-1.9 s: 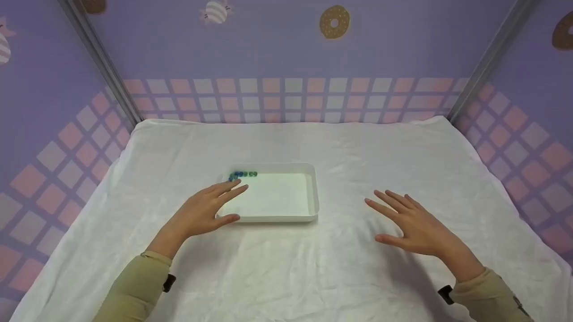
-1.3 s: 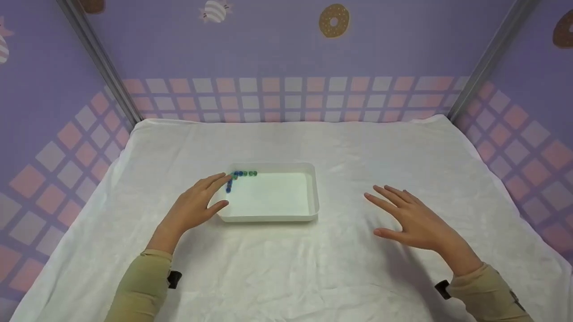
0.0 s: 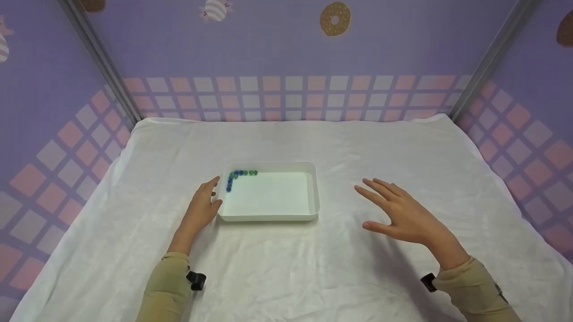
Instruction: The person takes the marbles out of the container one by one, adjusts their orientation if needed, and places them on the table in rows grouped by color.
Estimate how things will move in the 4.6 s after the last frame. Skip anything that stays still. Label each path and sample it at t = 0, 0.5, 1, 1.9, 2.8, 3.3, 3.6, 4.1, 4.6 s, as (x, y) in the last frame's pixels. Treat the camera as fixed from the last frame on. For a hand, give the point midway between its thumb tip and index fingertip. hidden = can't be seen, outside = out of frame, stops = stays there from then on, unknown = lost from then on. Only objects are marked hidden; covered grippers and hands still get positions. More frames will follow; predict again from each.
left hand: (217, 184) (217, 187) (216, 190) (216, 194) stops
right hand: (357, 203) (348, 195) (335, 188) (303, 179) (275, 180) (262, 170) (259, 162) (254, 159) (253, 167)

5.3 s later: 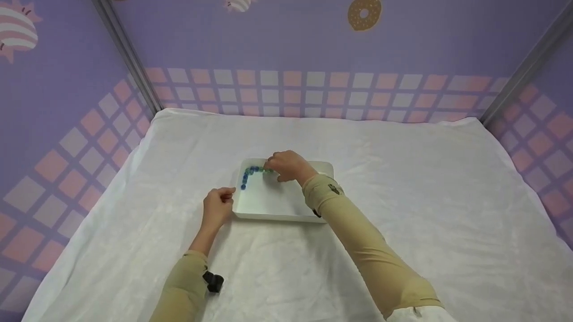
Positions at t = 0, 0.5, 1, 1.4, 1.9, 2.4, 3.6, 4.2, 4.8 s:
green glass marble: (270, 170) (273, 170) (273, 171) (273, 171) (275, 168) (280, 164) (316, 146) (334, 153) (343, 163)
right hand: (269, 171) (274, 169) (278, 170) (278, 171) (278, 169) (280, 160) (312, 145) (330, 151) (339, 160)

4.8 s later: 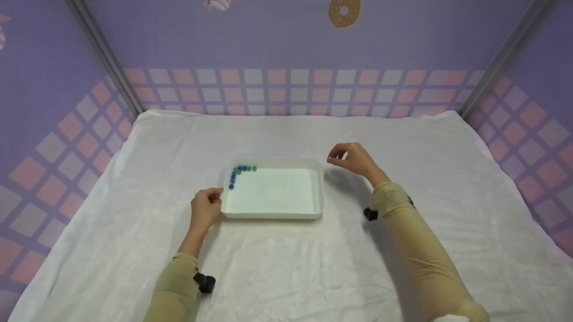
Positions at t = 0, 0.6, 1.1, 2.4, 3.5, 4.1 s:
green glass marble: (329, 158) (329, 170) (330, 175) stops
right hand: (325, 157) (325, 168) (325, 174) stops

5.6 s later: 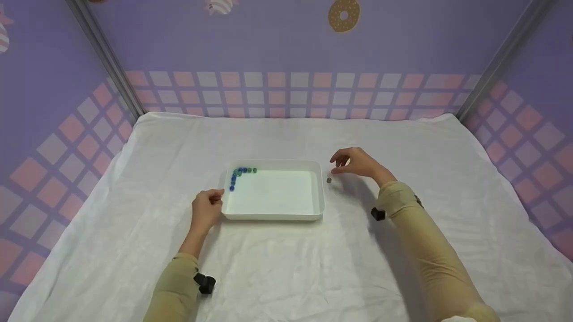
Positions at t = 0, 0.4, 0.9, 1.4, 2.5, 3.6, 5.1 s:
right hand: (328, 164) (328, 157) (324, 154) (315, 150) (278, 140) (253, 163) (256, 166)

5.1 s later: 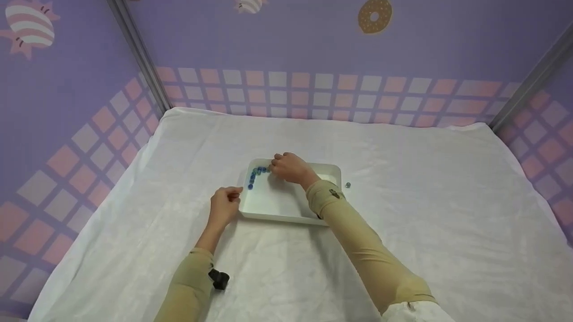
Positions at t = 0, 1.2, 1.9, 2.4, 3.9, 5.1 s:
green glass marble: (271, 169) (270, 162) (280, 144) (293, 146) (351, 166) (349, 190)
right hand: (275, 166) (271, 157) (277, 141) (290, 142) (347, 162) (346, 186)

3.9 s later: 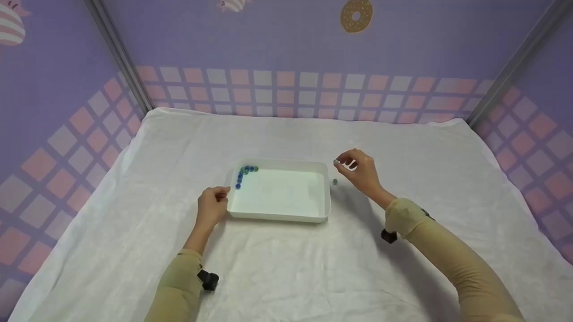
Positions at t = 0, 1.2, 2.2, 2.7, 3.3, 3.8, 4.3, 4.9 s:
green glass marble: (337, 163) (335, 186) stops
right hand: (333, 159) (333, 182) stops

